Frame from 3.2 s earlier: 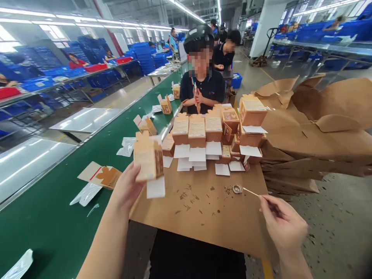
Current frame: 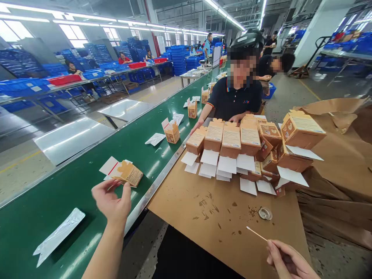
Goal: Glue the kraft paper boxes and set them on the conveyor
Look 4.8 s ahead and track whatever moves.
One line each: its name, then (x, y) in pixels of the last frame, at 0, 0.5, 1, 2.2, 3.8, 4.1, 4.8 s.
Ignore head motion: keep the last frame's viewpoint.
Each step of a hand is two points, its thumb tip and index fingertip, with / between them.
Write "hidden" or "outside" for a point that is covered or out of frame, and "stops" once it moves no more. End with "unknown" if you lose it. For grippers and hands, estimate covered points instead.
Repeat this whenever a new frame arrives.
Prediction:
cotton swab glue applicator: hidden hidden (281, 226) (221, 224) hidden (267, 230) (272, 217)
kraft paper box: (196, 139) (197, 140) (186, 193) (206, 194) (167, 142) stops
kraft paper box: (214, 136) (214, 136) (214, 136) (214, 136) (214, 136) (214, 136) (202, 192)
left hand: (128, 180)/(111, 179) (197, 135)/(193, 137) (187, 201)/(186, 189) (211, 210)/(201, 192) (151, 179)/(139, 177) (212, 127)/(205, 131) (203, 205)/(195, 190)

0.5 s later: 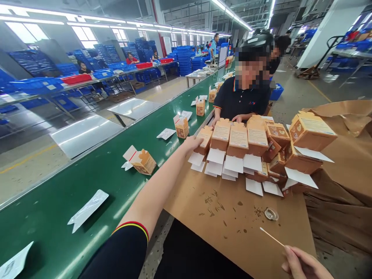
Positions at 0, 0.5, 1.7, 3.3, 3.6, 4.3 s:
cotton swab glue applicator: hidden (287, 226) (226, 221) hidden (273, 228) (278, 216)
kraft paper box: (203, 139) (193, 190) (212, 192) (176, 139) stops
kraft paper box: (221, 135) (221, 135) (221, 135) (221, 135) (221, 135) (209, 189)
left hand: (204, 134)/(199, 137) (194, 197)/(192, 186) (217, 207)/(207, 190) (160, 175)/(148, 173) (218, 126)/(212, 131) (210, 202)/(201, 187)

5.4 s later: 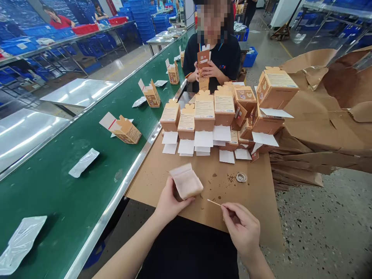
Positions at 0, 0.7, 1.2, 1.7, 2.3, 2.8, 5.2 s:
cotton swab glue applicator: (214, 203) (216, 205) (233, 194) (249, 189) (248, 180) (193, 197) (238, 196)
kraft paper box: (187, 182) (75, 185) (50, 169) stops
kraft paper box: (170, 115) (170, 115) (170, 115) (163, 115) (176, 171) (178, 174) (99, 125)
left hand: (192, 196)/(182, 178) (122, 181)/(99, 180) (122, 171)/(109, 168) (157, 116)/(158, 117) (182, 182)/(177, 172) (185, 188)/(178, 175) (160, 110)/(157, 112)
right hand: (225, 205)/(221, 211) (224, 209)/(224, 213) (243, 199)/(243, 204) (258, 195)/(256, 197) (256, 184)/(252, 188) (199, 197)/(193, 203) (251, 206)/(248, 208)

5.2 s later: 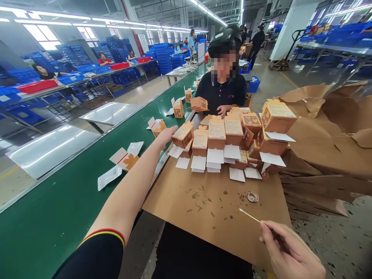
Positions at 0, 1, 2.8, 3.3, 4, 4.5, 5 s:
cotton swab glue applicator: (250, 215) (253, 204) (226, 218) (244, 216) (271, 212) (258, 200) (209, 220)
kraft paper box: (183, 134) (189, 187) (103, 190) (122, 170) stops
kraft paper box: hidden (195, 132) (195, 132) (195, 132) (184, 129) (193, 189) (194, 190)
left hand: (178, 130)/(175, 132) (190, 199)/(183, 188) (122, 193)/(105, 190) (117, 195)/(94, 194) (179, 132)/(180, 135) (196, 198)/(189, 187) (198, 202)/(189, 189)
right hand: (264, 225)/(262, 229) (257, 209)/(254, 213) (236, 223)/(235, 229) unknown

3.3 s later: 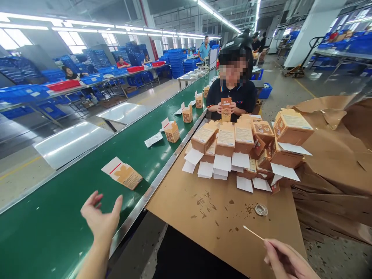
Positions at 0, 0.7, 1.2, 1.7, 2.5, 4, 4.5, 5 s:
cotton swab glue applicator: (251, 228) (281, 228) (267, 213) (213, 228) (234, 231) (271, 216) (267, 213) (214, 231)
kraft paper box: (204, 136) (193, 133) (197, 194) (198, 195) (197, 206) (170, 132) stops
kraft paper box: hidden hidden (189, 141) (189, 141) (189, 141) hidden (199, 197) (201, 197)
left hand: (125, 192)/(104, 189) (189, 136)/(189, 138) (201, 204)/(194, 191) (203, 208)/(194, 194) (199, 220)/(194, 204) unknown

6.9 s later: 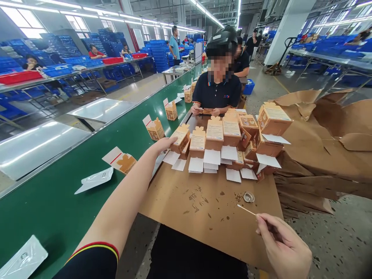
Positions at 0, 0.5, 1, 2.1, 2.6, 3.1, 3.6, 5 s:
cotton swab glue applicator: (247, 210) (254, 200) (208, 211) (227, 215) (250, 216) (258, 210) (254, 199) (228, 212)
kraft paper box: (180, 138) (185, 186) (193, 185) (136, 177) (131, 163) stops
kraft paper box: (186, 143) (186, 143) (186, 143) (186, 143) (186, 143) (186, 166) (185, 190) (188, 198)
left hand: (179, 135)/(174, 139) (187, 194)/(182, 186) (197, 197)/(187, 185) (149, 187)/(131, 184) (132, 176)/(111, 174) unknown
right hand: (259, 217)/(257, 223) (262, 200)/(258, 205) (217, 211)/(212, 219) (237, 220)/(236, 224) (259, 220)/(259, 224) (269, 216)/(267, 220) (264, 201)/(259, 206) (239, 216)/(236, 222)

